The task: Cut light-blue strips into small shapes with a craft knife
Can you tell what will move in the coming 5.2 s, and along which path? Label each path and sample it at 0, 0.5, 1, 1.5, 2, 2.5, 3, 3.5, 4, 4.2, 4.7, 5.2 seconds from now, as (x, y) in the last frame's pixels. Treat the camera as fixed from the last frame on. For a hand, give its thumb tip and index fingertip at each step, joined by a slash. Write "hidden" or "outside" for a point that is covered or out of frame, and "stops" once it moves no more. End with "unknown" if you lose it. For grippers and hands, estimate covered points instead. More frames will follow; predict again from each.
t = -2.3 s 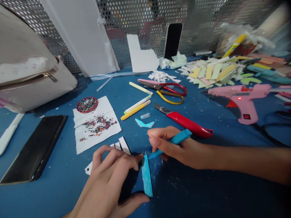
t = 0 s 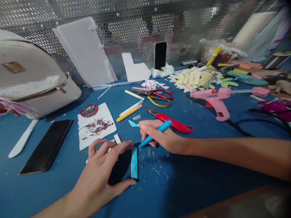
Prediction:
blue marker pen: (155, 134) (157, 135) (157, 135) (155, 144) (156, 145) (156, 148) (158, 145) (157, 143) (157, 142) (157, 149) (156, 147) (156, 146)
light-blue rectangular strip: (134, 163) (134, 161) (133, 159) stops
left hand: (136, 177)/(131, 143) (128, 168)/(134, 138) (124, 164)/(129, 138) (120, 163)/(124, 140) (120, 162)/(125, 140) (122, 164)/(126, 152) stops
right hand: (141, 125)/(147, 141) (143, 124)/(148, 140) (143, 125)/(149, 141) (138, 142)/(149, 150) (139, 145)/(150, 149) (140, 150)/(153, 149) (140, 146)/(153, 148) (140, 143)/(153, 146) (141, 141)/(153, 145) (140, 151)/(152, 151) (139, 147)/(153, 149) (139, 144)/(154, 148)

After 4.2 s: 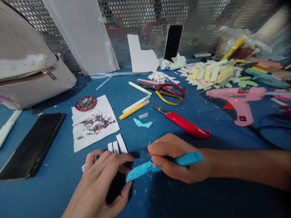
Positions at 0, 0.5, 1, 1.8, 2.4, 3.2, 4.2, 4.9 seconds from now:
blue marker pen: (176, 162) (175, 159) (175, 158) (175, 158) (176, 151) (176, 151) (175, 148) (183, 148)
left hand: (127, 173)/(133, 160) (127, 173)/(132, 159) (127, 173)/(133, 160) (127, 174)/(133, 160) (128, 174)/(133, 161) (127, 174)/(133, 160) (127, 174)/(133, 160) (135, 180)/(134, 160)
right hand: (153, 162)/(169, 163) (152, 158)/(169, 160) (152, 154)/(171, 159) (154, 158)/(171, 161) (153, 151)/(172, 158) (152, 151)/(172, 158) (153, 143)/(169, 159) (149, 148)/(159, 158)

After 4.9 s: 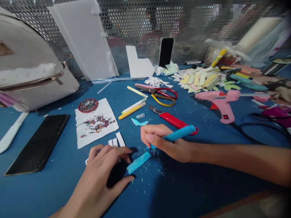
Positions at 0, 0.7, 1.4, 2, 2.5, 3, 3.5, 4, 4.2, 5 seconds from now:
blue marker pen: (170, 138) (156, 149) (158, 150) (158, 149) (159, 149) (160, 144) (161, 147) (160, 141) (159, 148) (159, 149)
left hand: (133, 171)/(131, 152) (127, 168)/(130, 152) stops
right hand: (143, 138)/(152, 148) (135, 152)/(153, 152) (138, 154)/(156, 153) (138, 150)/(155, 150) (138, 147)/(155, 148) (139, 144)/(156, 146) (139, 148)/(156, 149) (139, 144)/(156, 146) (140, 150)/(157, 150) (138, 151)/(157, 150)

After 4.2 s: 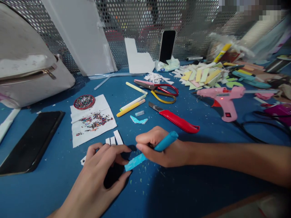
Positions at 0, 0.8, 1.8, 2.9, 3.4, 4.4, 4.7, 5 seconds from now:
blue marker pen: (160, 147) (159, 148) (159, 149) (161, 145) (160, 154) (160, 151) (160, 155) (162, 146)
right hand: (139, 150)/(157, 150) (137, 150)/(157, 150) (138, 152)/(157, 150) (138, 144)/(156, 146) (138, 159)/(154, 154) (138, 153)/(153, 152) (137, 158)/(153, 154) (137, 148)/(154, 149)

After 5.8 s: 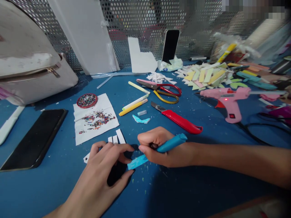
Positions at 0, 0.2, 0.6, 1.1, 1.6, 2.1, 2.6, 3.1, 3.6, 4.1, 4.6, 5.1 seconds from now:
blue marker pen: (165, 148) (163, 145) (163, 143) (169, 129) (164, 128) (155, 126) (157, 136) (156, 142) (156, 144) (157, 142) stops
light-blue rectangular strip: (139, 162) (139, 161) (140, 161) (140, 160) (139, 154) (141, 157) stops
left hand: (128, 166)/(133, 150) (128, 166)/(132, 151) (129, 165)/(133, 151) (131, 166)/(131, 150) (132, 164)/(129, 153) (128, 156)/(130, 154) (129, 158)/(129, 154) stops
right hand: (140, 151)/(158, 150) (140, 146)/(156, 146) (141, 144)/(157, 146) (143, 126)/(151, 132) (142, 125)/(141, 127) (135, 122)/(143, 134) (136, 143)/(155, 141) (138, 147)/(154, 145) (139, 148)/(155, 146) (137, 149)/(154, 146) (138, 145)/(154, 145) (136, 143)/(155, 144)

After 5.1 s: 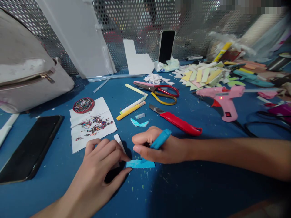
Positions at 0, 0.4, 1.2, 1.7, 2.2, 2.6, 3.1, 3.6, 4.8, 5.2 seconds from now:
blue marker pen: (156, 146) (156, 142) (153, 152) (155, 145) (156, 141) (155, 147) (155, 148) (155, 142) (156, 151) (155, 147)
light-blue rectangular strip: (140, 164) (140, 164) (139, 166) (140, 164) (141, 163) (140, 164) (140, 164) (140, 163) (144, 171) (145, 169)
right hand: (134, 150)/(153, 150) (134, 150)/(152, 149) (133, 159)/(150, 156) (133, 156)/(151, 155) (133, 146)/(153, 148) (133, 150)/(153, 150) (133, 151)/(153, 151) (132, 143)/(152, 147) (135, 162)/(149, 159) (134, 156)/(151, 156)

